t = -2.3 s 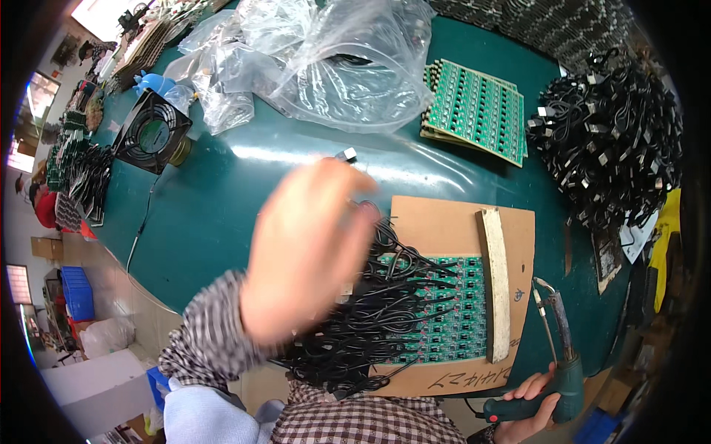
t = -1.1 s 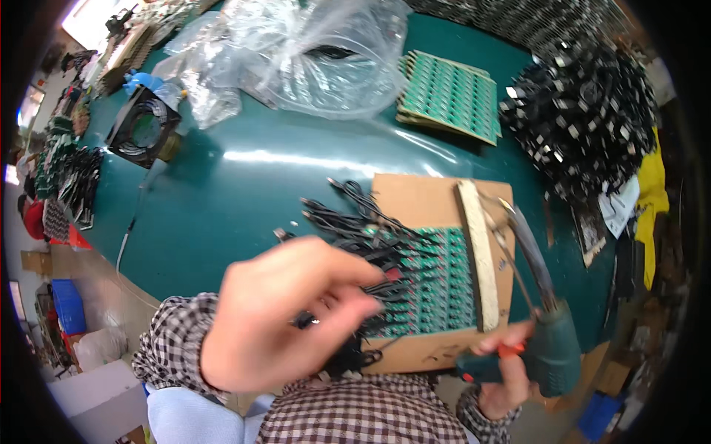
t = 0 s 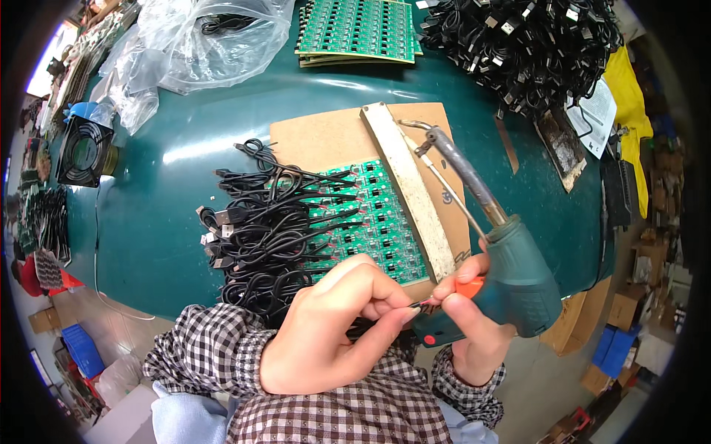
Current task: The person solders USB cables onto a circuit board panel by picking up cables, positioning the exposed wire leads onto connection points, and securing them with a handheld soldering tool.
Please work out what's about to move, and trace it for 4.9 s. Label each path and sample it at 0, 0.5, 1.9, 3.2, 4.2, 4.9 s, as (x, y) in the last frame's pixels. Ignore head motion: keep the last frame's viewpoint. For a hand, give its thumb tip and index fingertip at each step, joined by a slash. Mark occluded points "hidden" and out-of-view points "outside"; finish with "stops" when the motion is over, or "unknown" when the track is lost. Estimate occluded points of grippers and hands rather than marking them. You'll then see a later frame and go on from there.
green soldering gun: (513, 255) (493, 260) (498, 340) (482, 349) (484, 351) (476, 356)
coiled black USB cable: (413, 306) (405, 305) (267, 228) stops
left hand: (400, 313)/(397, 304) (390, 314)/(388, 308) (342, 245)/(346, 239) (342, 248)/(347, 239) (350, 246)/(352, 240) (349, 247)/(351, 241)
right hand: (445, 302)/(467, 254) (420, 307)/(448, 271) (471, 365)/(460, 347) (447, 373)/(445, 363) (451, 373)/(449, 358) (441, 377)/(443, 366)

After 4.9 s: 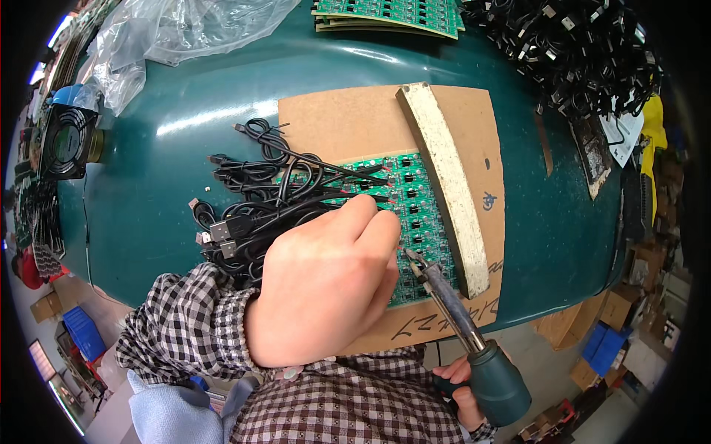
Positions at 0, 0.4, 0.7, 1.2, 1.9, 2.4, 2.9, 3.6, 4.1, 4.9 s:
green soldering gun: (492, 366) (499, 367) (512, 359) (598, 300) (606, 296) (598, 297) (595, 302) (539, 286) (527, 321) (556, 275)
coiled black USB cable: (272, 222) (271, 222) (269, 222) (291, 227) (282, 231) (282, 231) (282, 231) (282, 231) (282, 231) hidden
coiled black USB cable: hidden hidden hidden hidden (241, 13) (161, 122) (208, 113) (438, 320) (423, 341) hidden
small tangle of black USB cables: hidden hidden hidden hidden (264, 3) (227, 32) (219, 31) (219, 31) (219, 31) hidden
right hand: (458, 388)/(457, 372) (464, 391)/(461, 371) (482, 386)/(473, 352) (599, 318)/(583, 269) (606, 305)/(590, 262) (597, 307)/(585, 263) (591, 312)/(579, 263) (453, 318)/(481, 291) (448, 347)/(495, 281) (555, 284)/(542, 269)

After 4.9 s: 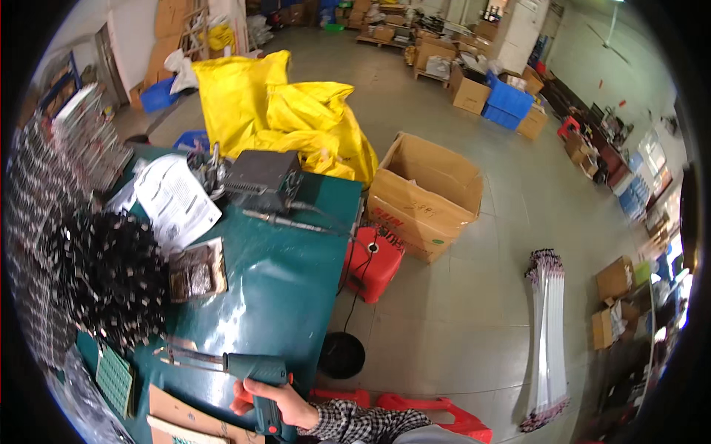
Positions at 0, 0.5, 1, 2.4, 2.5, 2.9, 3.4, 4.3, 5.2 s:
green soldering gun: (251, 369) (245, 358) (267, 338) (260, 309) (257, 309) (267, 304) (310, 320) (225, 429) (285, 436)
large open cardboard box: (424, 198) (424, 198) (424, 198) (425, 190) (427, 188) (431, 194) (408, 262) hidden hidden
left hand: outside outside (274, 414)/(275, 411) (310, 359)/(311, 355) (307, 359)/(309, 356) (315, 355)/(319, 356) (360, 379)/(351, 371) outside outside
right hand: (249, 379)/(238, 386) (248, 368)/(236, 377) (266, 350)/(238, 346) (438, 226)/(437, 223) (434, 234)/(433, 231) (437, 235)/(437, 230) (372, 351)/(353, 340) outside/(216, 406) outside/(303, 443)

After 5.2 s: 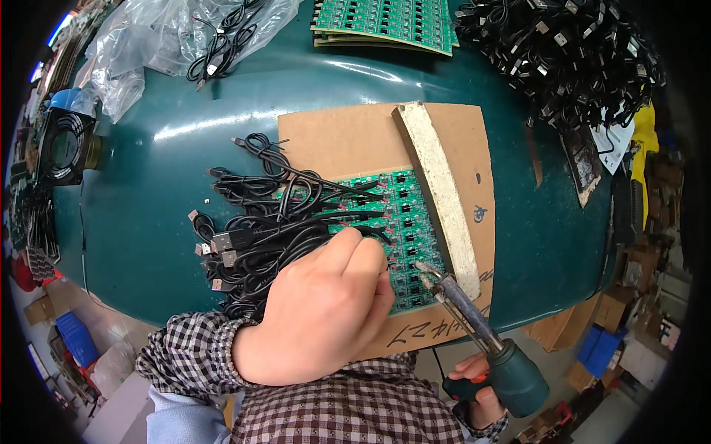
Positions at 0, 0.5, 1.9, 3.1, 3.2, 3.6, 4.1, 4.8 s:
green soldering gun: (511, 366) (503, 369) (499, 369) (503, 374) stops
right hand: (487, 389)/(473, 366) (473, 392)/(464, 376) (468, 391)/(462, 378) (477, 396)/(464, 374) (476, 395)/(463, 377) (466, 397)/(481, 343) (462, 398)/(476, 349) (468, 397)/(464, 367)

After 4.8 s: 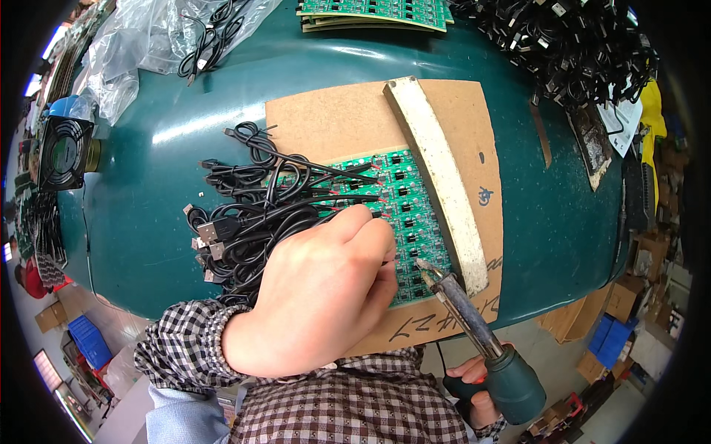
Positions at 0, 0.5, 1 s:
right hand: (476, 394)/(473, 361) (467, 393)/(463, 378) (477, 394)/(468, 380)

